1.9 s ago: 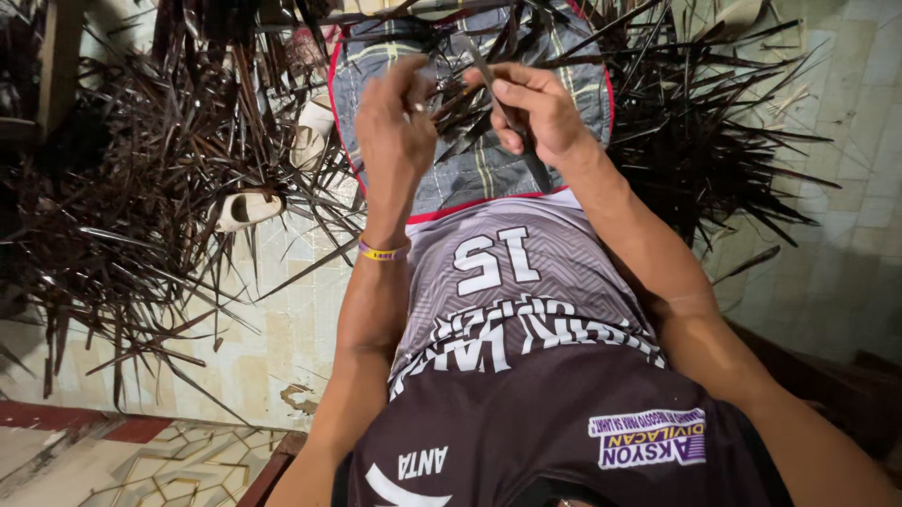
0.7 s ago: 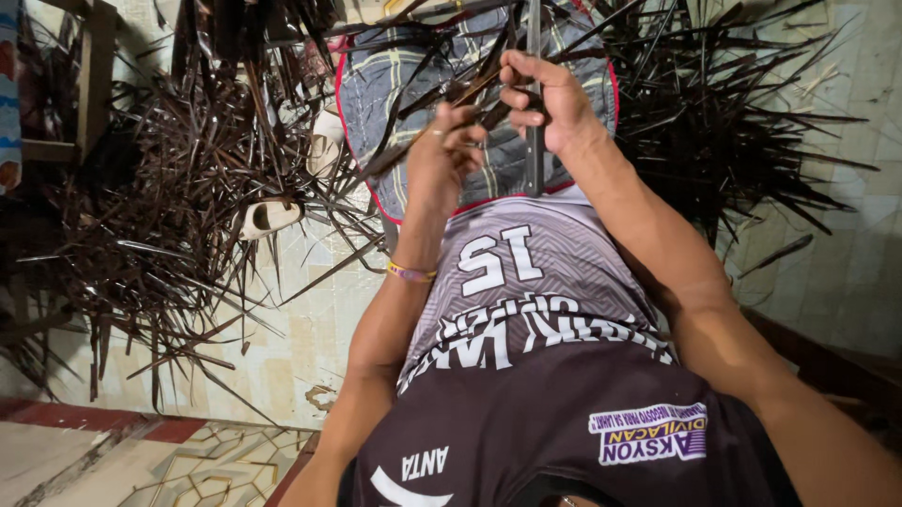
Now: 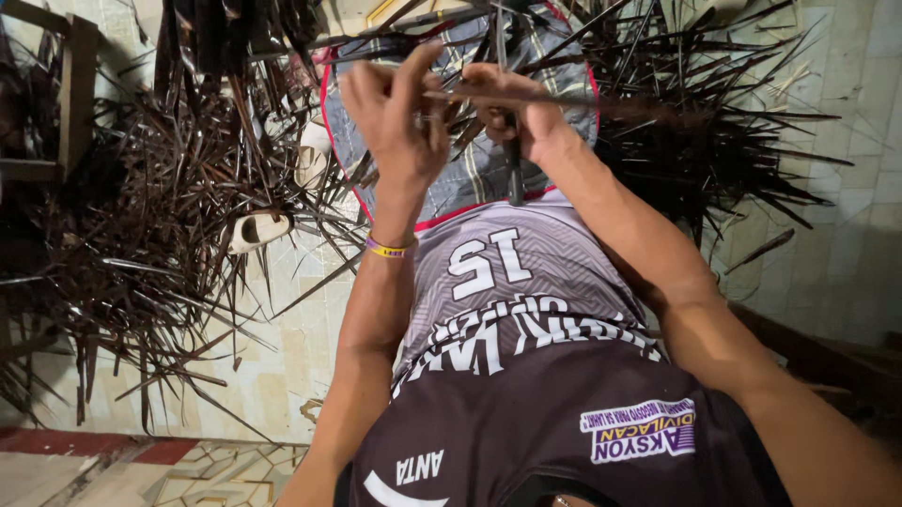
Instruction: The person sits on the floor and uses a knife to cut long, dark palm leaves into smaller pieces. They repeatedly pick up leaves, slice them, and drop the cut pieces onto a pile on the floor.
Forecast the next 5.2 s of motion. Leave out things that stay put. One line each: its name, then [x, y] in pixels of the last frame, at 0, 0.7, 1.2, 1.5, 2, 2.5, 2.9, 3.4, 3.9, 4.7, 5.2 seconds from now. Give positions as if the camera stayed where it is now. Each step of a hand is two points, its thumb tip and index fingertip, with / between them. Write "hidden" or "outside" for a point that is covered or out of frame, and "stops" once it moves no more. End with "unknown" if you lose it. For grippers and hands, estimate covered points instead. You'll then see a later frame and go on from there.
black-handled knife: [509, 120] [507, 103] [479, 138] [503, 127] [520, 106] [462, 144] [472, 148] [508, 122] [492, 78] [523, 111] [517, 132]
long brown palm leaf strip: [528, 99] [436, 100] [437, 94] [444, 96] [433, 122] [430, 106] [444, 99] [437, 116] [435, 120] [447, 110] [432, 124]
left hand: [431, 83]/[433, 44] [412, 112]/[422, 105] [417, 125]/[427, 118] [413, 136]/[426, 131] [361, 179]/[372, 172] [402, 143]/[415, 140] [412, 146]/[425, 140] [414, 166]/[423, 158] [385, 170]/[398, 164] [404, 162]/[415, 153] [376, 171]/[383, 158]
right hand: [488, 84]/[465, 76] [489, 61]/[483, 62] [449, 123]/[434, 84] [471, 97]/[465, 60] [502, 79]/[492, 44] [443, 146]/[424, 115] [445, 141]/[423, 111] [479, 94]/[463, 68] [482, 84]/[481, 57] [496, 73]/[473, 55] [482, 100]/[453, 85]

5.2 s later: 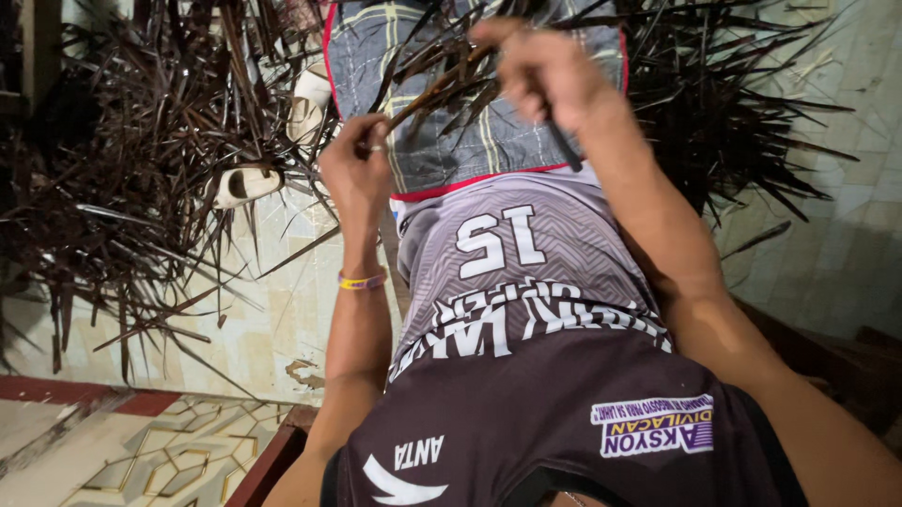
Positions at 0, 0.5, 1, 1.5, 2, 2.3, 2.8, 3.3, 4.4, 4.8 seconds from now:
black-handled knife: [538, 101] [533, 100] [567, 74] [502, 92] [518, 109] [516, 111] [494, 113] [496, 128] [522, 91] [543, 84]
long brown palm leaf strip: [445, 85] [449, 79] [449, 80] [443, 85] [458, 67] [446, 62] [454, 80] stops
left hand: [380, 132]/[388, 119] [420, 120]/[433, 126] [379, 154]/[390, 151] [388, 106]/[388, 98] [449, 71]/[443, 50] [373, 18]/outside [446, 78]/[454, 87] [440, 103]/[455, 118] [434, 104]/[442, 123] [380, 150]/[384, 160]
right hand: [504, 62]/[473, 41] [500, 58]/[468, 40] [558, 11]/[557, 38] [477, 72]/[468, 72] [480, 61]/[463, 62] [485, 61]/[460, 47] [466, 88]/[441, 58] [462, 114]/[432, 83] [496, 56]/[473, 38] [520, 34]/[496, 18]

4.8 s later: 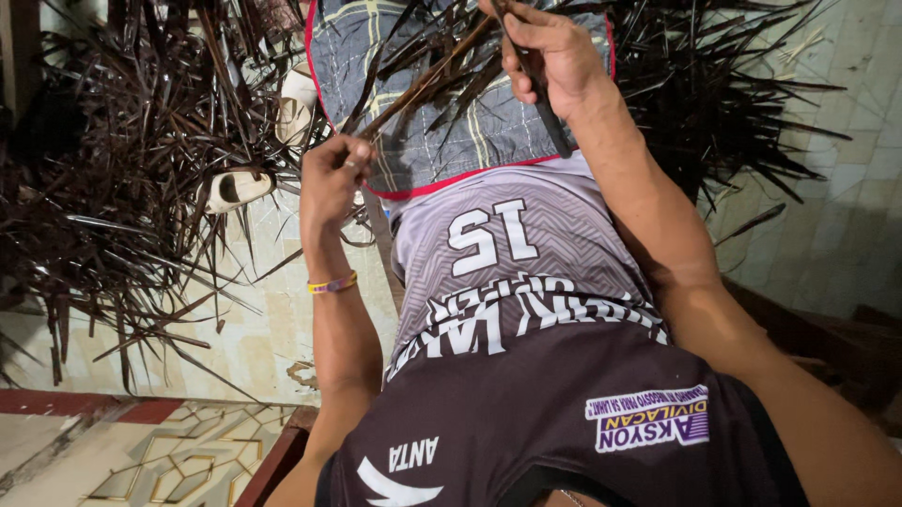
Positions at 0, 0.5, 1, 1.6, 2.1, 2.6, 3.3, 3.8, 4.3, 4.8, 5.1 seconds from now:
black-handled knife: [531, 73] [541, 68] [547, 62] [504, 78] [536, 87] [583, 53] [494, 87] [553, 59] [509, 99] [551, 72] [593, 47]
long brown palm leaf strip: [434, 76] [441, 70] [440, 70] [450, 69] [468, 88] [469, 85] [463, 77] [474, 77] [462, 90] [481, 56] [482, 52]
left hand: [368, 146]/[374, 156] [324, 165]/[330, 174] [338, 158]/[347, 165] [405, 93]/[402, 99] [377, 104]/[393, 116] [337, 145]/[342, 154] [429, 97]/[436, 102] [348, 117]/[360, 127] outside outside [495, 114]/[480, 123]
right hand: [505, 22]/[481, 6] [519, 4]/[529, 25] [519, 1]/[528, 34] [476, 42]/[463, 32] [519, 20]/[523, 46] outside [468, 57]/[445, 47] outside/[542, 21] [454, 91]/[458, 90] [510, 48]/[518, 51] [570, 1]/[572, 8]

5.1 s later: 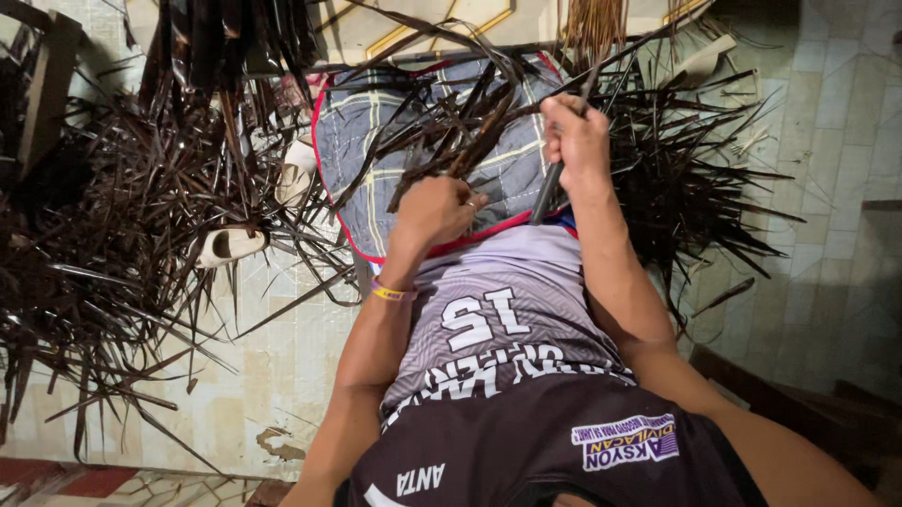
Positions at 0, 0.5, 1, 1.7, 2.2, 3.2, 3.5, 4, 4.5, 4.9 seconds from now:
black-handled knife: [568, 141] [558, 147] [535, 161] [538, 160] [536, 157] [536, 155] [537, 159] [539, 158] [529, 164] [530, 154]
bunch of dark palm leaf scraps: [448, 130] [440, 117] [442, 118] [449, 106] [434, 108] [421, 92] [373, 106] [286, 195] [292, 237] [292, 237]
left hand: [483, 193]/[470, 199] [496, 172]/[463, 95] [489, 162]/[457, 93] [479, 160]/[432, 66] [474, 148]/[440, 83] [429, 94]/[431, 89] [359, 140]/[364, 121] [318, 228]/[269, 218] [399, 126]/[396, 113] [332, 160]/[306, 149]
right hand: [547, 105]/[549, 110] [531, 114]/[533, 112] [505, 129]/[510, 137] [506, 132]/[511, 138] [505, 132]/[510, 137] [506, 129]/[511, 135] [507, 128]/[511, 134] [512, 127]/[514, 131] [506, 131]/[506, 139] [504, 131]/[502, 138]

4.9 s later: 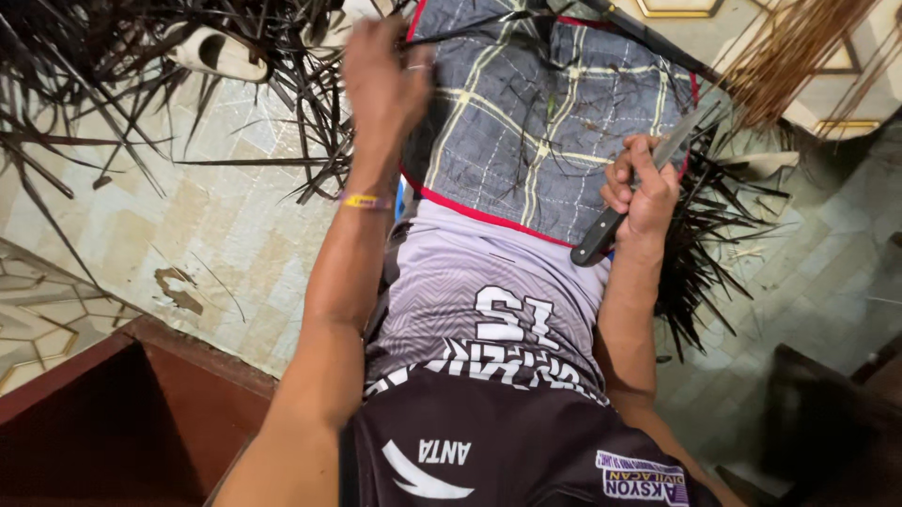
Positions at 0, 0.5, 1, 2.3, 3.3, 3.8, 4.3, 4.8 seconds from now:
black-handled knife: [645, 180] [640, 185] [581, 173] [578, 156] [587, 150] [588, 145] [595, 161] [593, 182]
thin dark leaf strip: [458, 31] [506, 54] [512, 53] hidden hidden hidden hidden hidden
long dark palm leaf: hidden hidden hidden hidden outside [574, 48] [568, 31] [558, 40]
left hand: [439, 52]/[416, 20] [451, 67]/[468, 62] [512, 81]/[502, 41] outside [552, 29]/[560, 44] [549, 171]/[564, 132] [528, 95]/[541, 116] [529, 105]/[550, 108]
right hand: [638, 141]/[628, 145] [641, 141]/[630, 147] [576, 124]/[568, 103] [581, 109]/[571, 101] [606, 101]/[582, 91] [606, 100]/[582, 87] [593, 141]/[584, 141] [590, 159]/[591, 112]

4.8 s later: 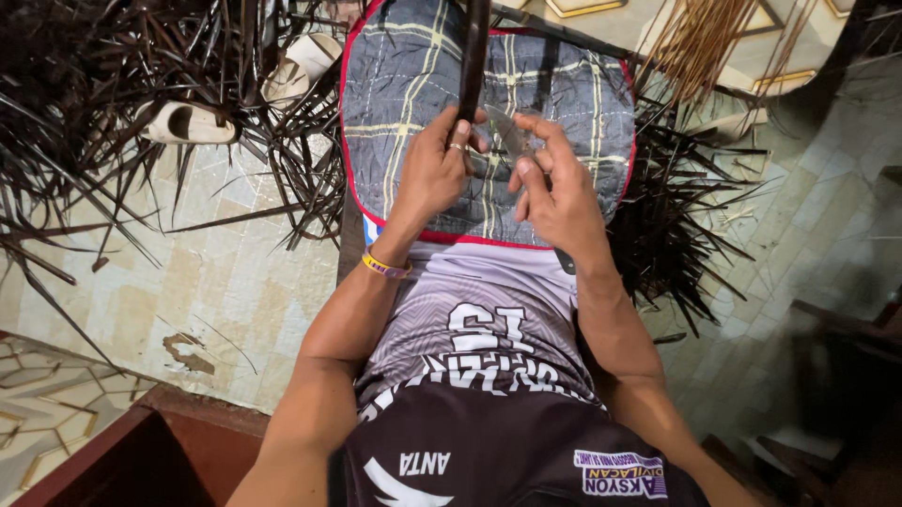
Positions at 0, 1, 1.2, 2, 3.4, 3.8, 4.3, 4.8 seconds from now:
black-handled knife: [534, 183] [522, 182] [541, 168] [538, 164] [634, 146] [555, 158] [570, 136] [580, 145]
long dark palm leaf: [475, 56] [549, 84] [544, 99] [501, 116] [427, 97] [380, 120] [438, 114] [479, 59]
left hand: [462, 121]/[484, 119] [436, 167]/[457, 152] [416, 174]/[431, 152] [445, 148]/[445, 120] [351, 120]/[369, 97] [409, 119]/[430, 79] [509, 147]/[504, 86] [408, 101]/[422, 90]
right hand: [527, 162]/[518, 118] [511, 140]/[525, 109] [532, 124]/[541, 102] [537, 122]/[545, 101] [664, 117]/[670, 100] [545, 125]/[541, 125] [560, 100]/[561, 119] [577, 96]/[576, 99]

